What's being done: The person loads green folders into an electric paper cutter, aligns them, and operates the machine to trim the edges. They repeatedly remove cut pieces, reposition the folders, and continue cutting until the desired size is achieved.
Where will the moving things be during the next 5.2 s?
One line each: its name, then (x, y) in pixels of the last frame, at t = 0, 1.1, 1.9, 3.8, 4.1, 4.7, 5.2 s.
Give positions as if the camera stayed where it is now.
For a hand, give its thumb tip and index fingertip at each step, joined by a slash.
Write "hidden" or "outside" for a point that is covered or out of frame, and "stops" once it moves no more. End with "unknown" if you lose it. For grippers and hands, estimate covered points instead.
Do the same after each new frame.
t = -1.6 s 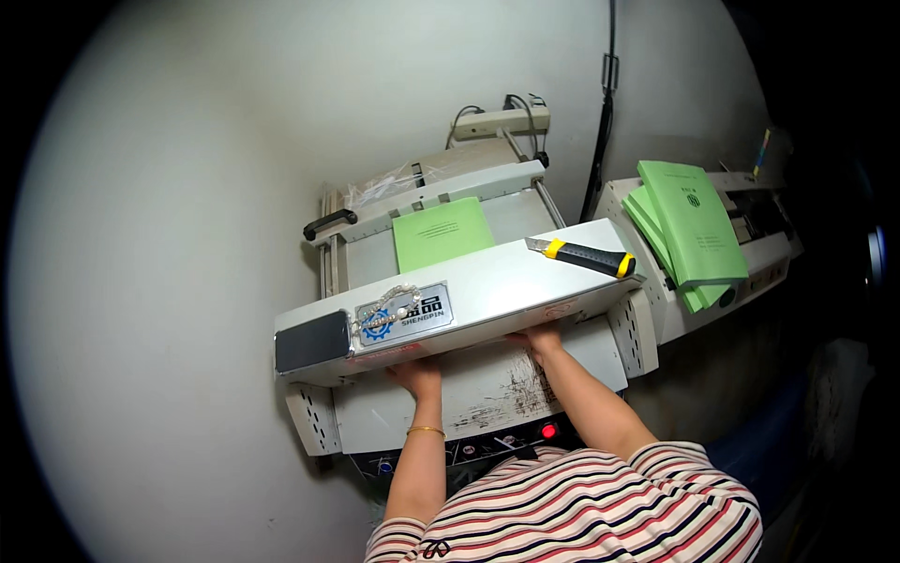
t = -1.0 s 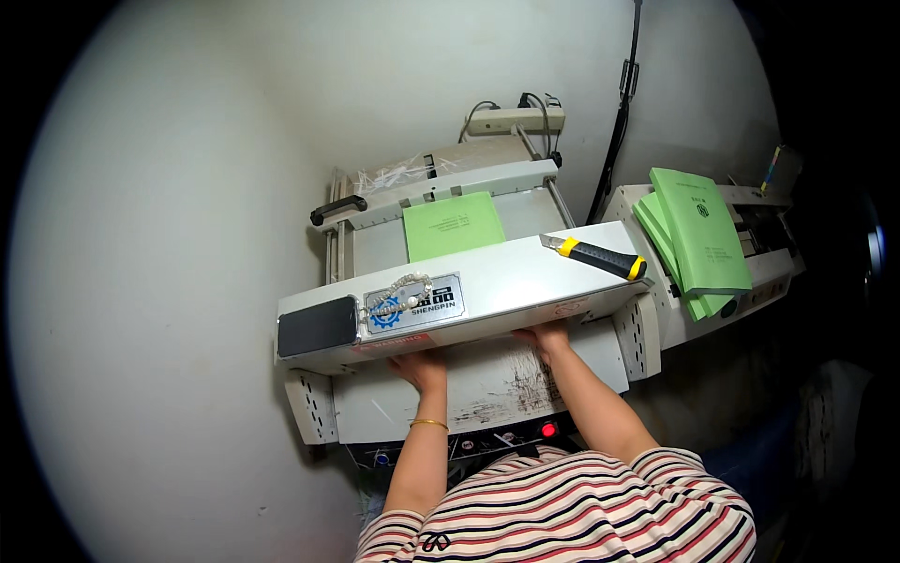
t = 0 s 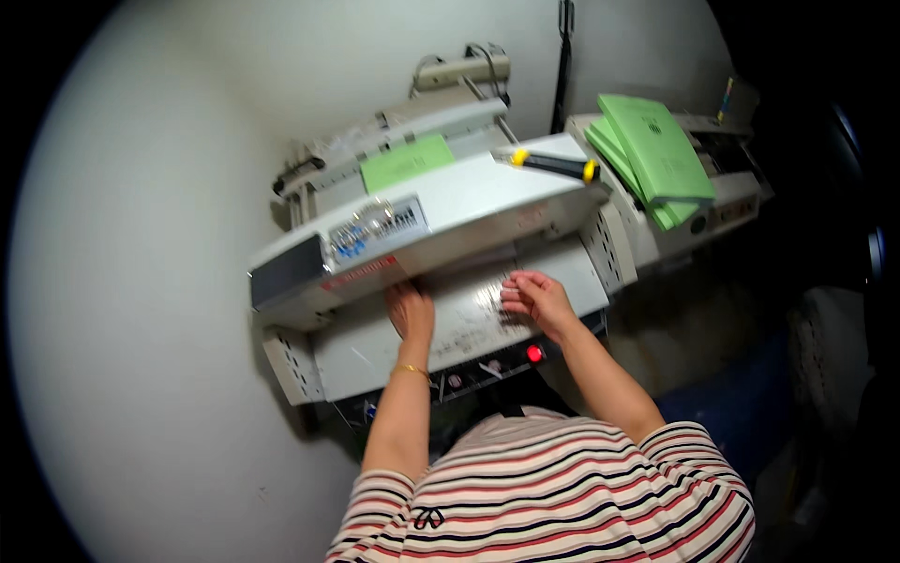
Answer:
green booklet: (408, 163) hidden (409, 164) (432, 245) (431, 250) (409, 166) (419, 180)
yellow and black utility knife: (551, 165) (551, 165) (540, 161) (473, 200) stops
left hand: (420, 284)/(395, 266) (451, 282)/(428, 276) (472, 269)/(441, 262) (466, 258)/(445, 245) (467, 260)/(446, 248) (482, 270)/(457, 266) (482, 267)/(462, 265)
right hand: (520, 277)/(510, 277) (607, 337)/(601, 336) (560, 169)/(550, 149) (448, 76)/(438, 65) (458, 82)/(448, 72) (516, 85)/(519, 99) (516, 92)/(508, 96)

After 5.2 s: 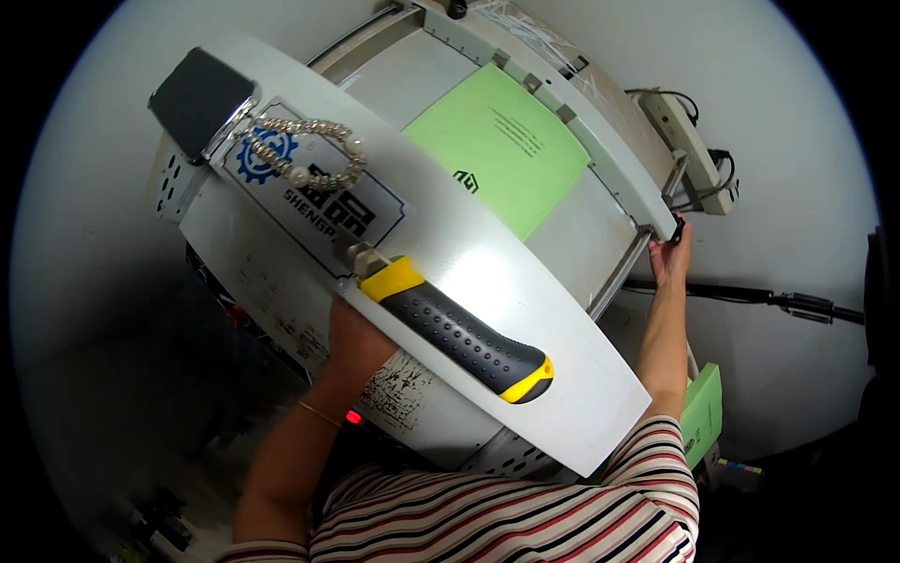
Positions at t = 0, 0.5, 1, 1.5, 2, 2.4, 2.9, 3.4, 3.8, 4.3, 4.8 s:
green booklet: (499, 152) (490, 156) (506, 125) (390, 239) (406, 231) (399, 240) (443, 246) (455, 224) (456, 219) stops
left hand: (415, 308)/(405, 278) (406, 317)/(397, 301) (417, 307)/(401, 273) (406, 284)/(403, 252) (416, 281)/(415, 245) (408, 282)/(403, 245) (400, 264)/(397, 223) (408, 264)/(404, 221) (410, 265)/(408, 222) stops
right hand: (684, 224)/(675, 214) (680, 221)/(681, 208) (635, 134)/(635, 120) (621, 98)/(629, 88) (627, 101)/(637, 94) (672, 67)/(672, 40) (479, 330)/(516, 309) (508, 291)/(529, 286) (506, 293)/(523, 290) stops

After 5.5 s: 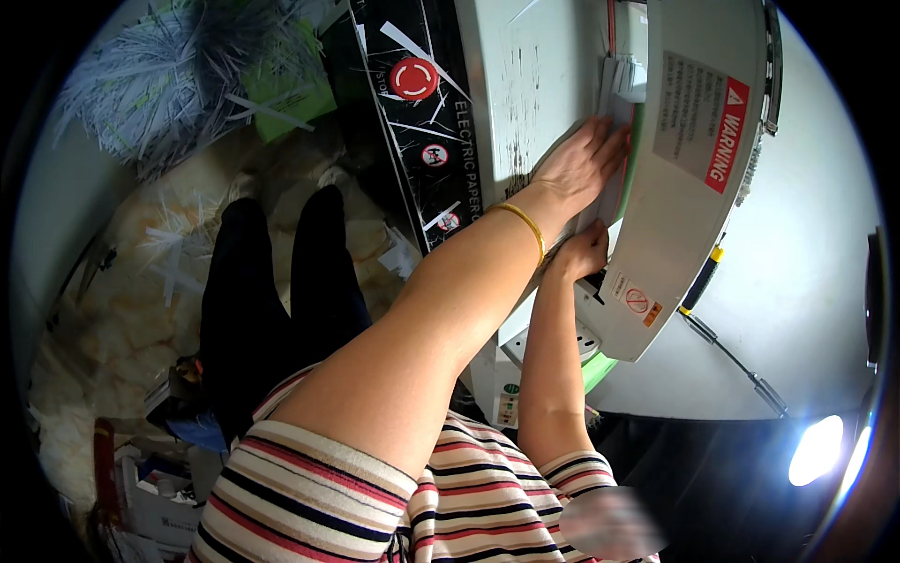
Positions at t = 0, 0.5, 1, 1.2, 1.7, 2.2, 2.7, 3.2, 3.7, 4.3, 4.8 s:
green booklet: (629, 163) (629, 165) (624, 164) (606, 177) (685, 152) (627, 121) (563, 71) (561, 68) (563, 67) (613, 112) (625, 118)
left hand: (597, 172)/(622, 145) (595, 174)/(620, 146) (591, 173)/(619, 143) (589, 177)/(615, 139) (561, 171)/(579, 123) (543, 139)/(535, 98) (442, 95)/(441, 98) (439, 98)/(438, 101) (443, 102)/(441, 104) (457, 91)/(455, 92) (486, 84)/(486, 83)
right hand: (600, 223)/(596, 224) (599, 223)/(596, 222) (599, 222)/(595, 222) (595, 224)/(592, 223) (565, 395)/(552, 368) (646, 236)/(649, 234) (650, 226)/(644, 216) (659, 234)/(649, 220) (649, 219)/(638, 216) (637, 179)/(652, 169) (646, 165)/(654, 163)

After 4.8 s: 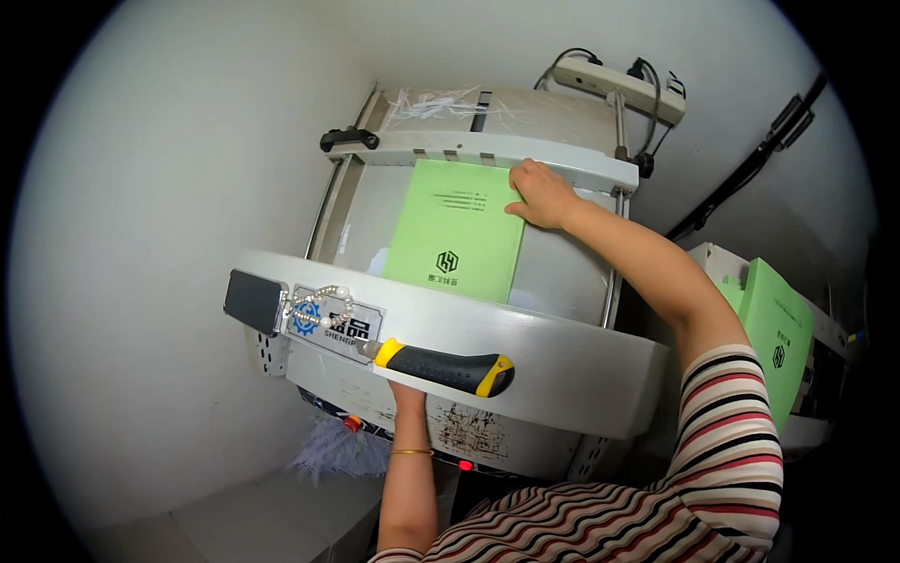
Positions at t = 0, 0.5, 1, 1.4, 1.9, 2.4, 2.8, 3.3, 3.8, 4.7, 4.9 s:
green booklet: (457, 229) (457, 242) (466, 239) (468, 223) (464, 221) (460, 193) hidden hidden hidden (437, 198) (450, 195)
left hand: (408, 353)/(411, 349) (387, 350)/(394, 347) (381, 343)/(390, 342) (371, 332)/(381, 330) (364, 331)/(376, 330) (394, 315)/(388, 310) (345, 416)/(321, 405) (344, 411)/(328, 398) (398, 377)/(377, 350) (406, 341)/(386, 316) (365, 398)/(339, 379)
right hand: (511, 203)/(514, 184) (418, 212)/(407, 186) (442, 206)/(431, 175) (529, 192)/(540, 206) (529, 188)/(533, 199) (560, 238)/(544, 219) (562, 484)/(584, 470) (564, 449)/(590, 439) (481, 420)/(488, 397) (477, 459)/(479, 445) (522, 491)/(544, 481)

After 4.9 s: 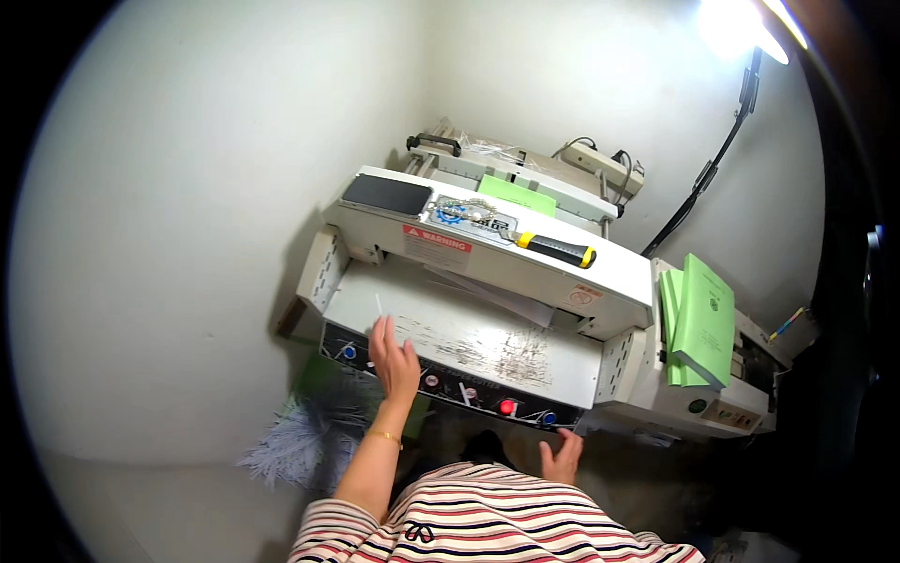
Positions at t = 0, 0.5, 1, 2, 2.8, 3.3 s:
left hand: (408, 343)/(388, 319) (383, 380)/(365, 363) (398, 400)/(385, 373) (396, 399)/(386, 372) (409, 394)/(388, 372) (398, 368)/(392, 362)
right hand: (541, 446)/(561, 430) (548, 416)/(584, 410) (552, 419)/(581, 409) (558, 420)/(581, 411) (407, 220)/(416, 177) (388, 215)/(398, 164)

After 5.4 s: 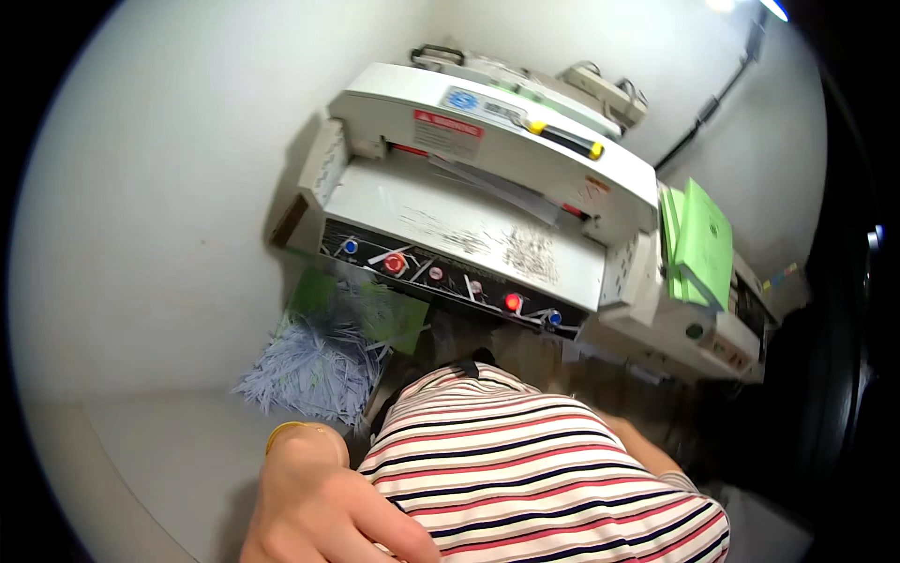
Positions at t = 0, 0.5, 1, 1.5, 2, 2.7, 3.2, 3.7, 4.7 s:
black phone with bead strap: hidden (586, 351) (591, 398) hidden hidden hidden hidden hidden hidden
left hand: outside (364, 313)/(384, 300) (350, 293)/(354, 284) (361, 277)/(352, 264) (353, 298)/(346, 288) (367, 321)/(360, 310) (349, 257)/(317, 244) (353, 246)/(323, 228) (356, 243)/(323, 222)
right hand: (570, 410)/(559, 413) (619, 336)/(578, 318) (586, 410)/(574, 394) unknown

